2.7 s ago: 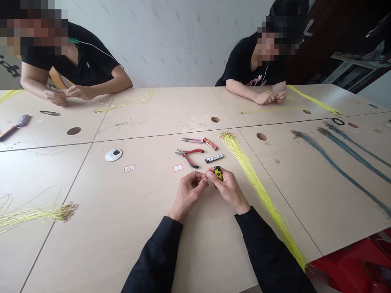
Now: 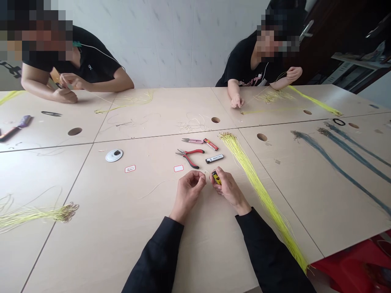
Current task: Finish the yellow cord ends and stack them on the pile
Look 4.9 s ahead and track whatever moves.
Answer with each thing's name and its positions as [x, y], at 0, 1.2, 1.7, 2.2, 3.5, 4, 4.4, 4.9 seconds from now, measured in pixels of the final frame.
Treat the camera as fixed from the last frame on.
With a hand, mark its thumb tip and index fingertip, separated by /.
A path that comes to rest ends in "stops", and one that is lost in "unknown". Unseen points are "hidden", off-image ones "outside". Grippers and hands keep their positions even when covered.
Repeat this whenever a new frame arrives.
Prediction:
yellow and black lighter: [216, 178] [223, 173] hidden hidden [219, 179] [217, 179] [216, 179] [214, 177]
left hand: [206, 176]/[205, 180] [208, 179]/[206, 182] [203, 174]/[204, 176] [195, 171]/[198, 173] [130, 181]/[131, 172] [63, 212]/[65, 213] [67, 209]/[67, 212] [59, 209]/[63, 210]
right hand: [215, 168]/[213, 183] [215, 170]/[216, 174] unknown

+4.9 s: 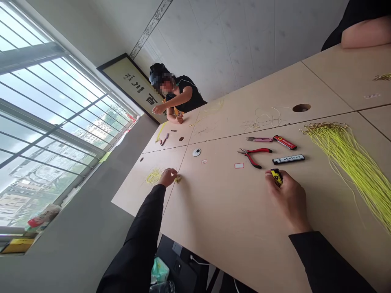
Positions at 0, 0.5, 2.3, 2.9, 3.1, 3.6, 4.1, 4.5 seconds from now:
right hand: [268, 173]/[271, 180] [268, 174]/[271, 179] [266, 176]/[268, 178] [255, 171]/[260, 175] [258, 171]/[263, 176] [256, 173]/[261, 179] stops

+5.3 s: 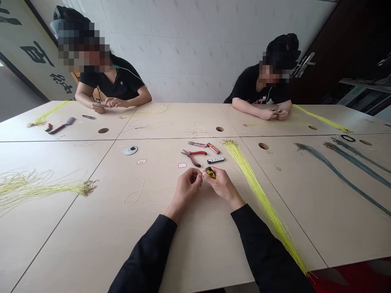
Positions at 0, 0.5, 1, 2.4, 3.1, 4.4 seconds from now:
right hand: [202, 172]/[206, 179] [204, 170]/[204, 173] [203, 172]/[206, 177] [201, 171]/[208, 179] [203, 170]/[209, 177] [201, 172]/[201, 173]

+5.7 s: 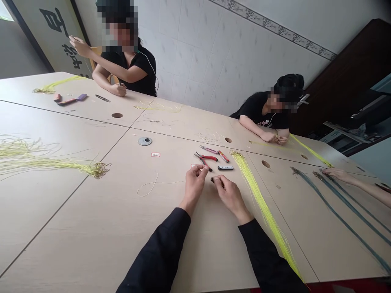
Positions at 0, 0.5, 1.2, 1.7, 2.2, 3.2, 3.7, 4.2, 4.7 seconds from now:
yellow and black lighter: [214, 181] [220, 186] stops
red-handled pliers: [206, 160] [206, 160] [211, 152] [230, 170] [234, 171] [229, 173] [228, 175] stops
yellow cord: [155, 182] [154, 182] [155, 181] [160, 180] [165, 179] stops
left hand: [209, 166]/[207, 171] [204, 163]/[203, 170] [205, 163]/[203, 168] [219, 173]/[216, 178] [222, 175]/[217, 179] [222, 174]/[219, 176] [220, 170]/[215, 176] [218, 167]/[213, 173] [218, 167]/[213, 172]
right hand: [214, 179]/[212, 184] [209, 169]/[211, 163] [210, 157]/[210, 158] [220, 171]/[220, 170] [224, 172]/[224, 170] [220, 175]/[221, 175] [228, 169]/[221, 172] [233, 170]/[219, 173] [231, 170]/[219, 174]

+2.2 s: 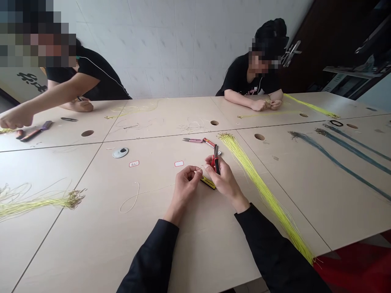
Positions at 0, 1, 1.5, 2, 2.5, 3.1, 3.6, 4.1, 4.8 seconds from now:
red-handled pliers: [215, 161] [211, 165] [208, 168] [209, 172] [207, 170] [206, 168] [193, 169] [197, 169] [208, 163]
left hand: [203, 169]/[202, 174] [202, 168]/[201, 171] [198, 165]/[196, 172] [194, 163]/[193, 169] [193, 163]/[192, 169] [184, 163]/[184, 167] [179, 163]/[177, 170] [180, 162]/[180, 166] [187, 162]/[187, 167]
right hand: [205, 165]/[206, 162] [202, 170]/[203, 168] [206, 162]/[202, 166] [210, 162]/[198, 168] [208, 162]/[198, 170] [201, 166]/[197, 162] [193, 169]/[189, 174] [205, 160]/[189, 172] [214, 154]/[204, 170]

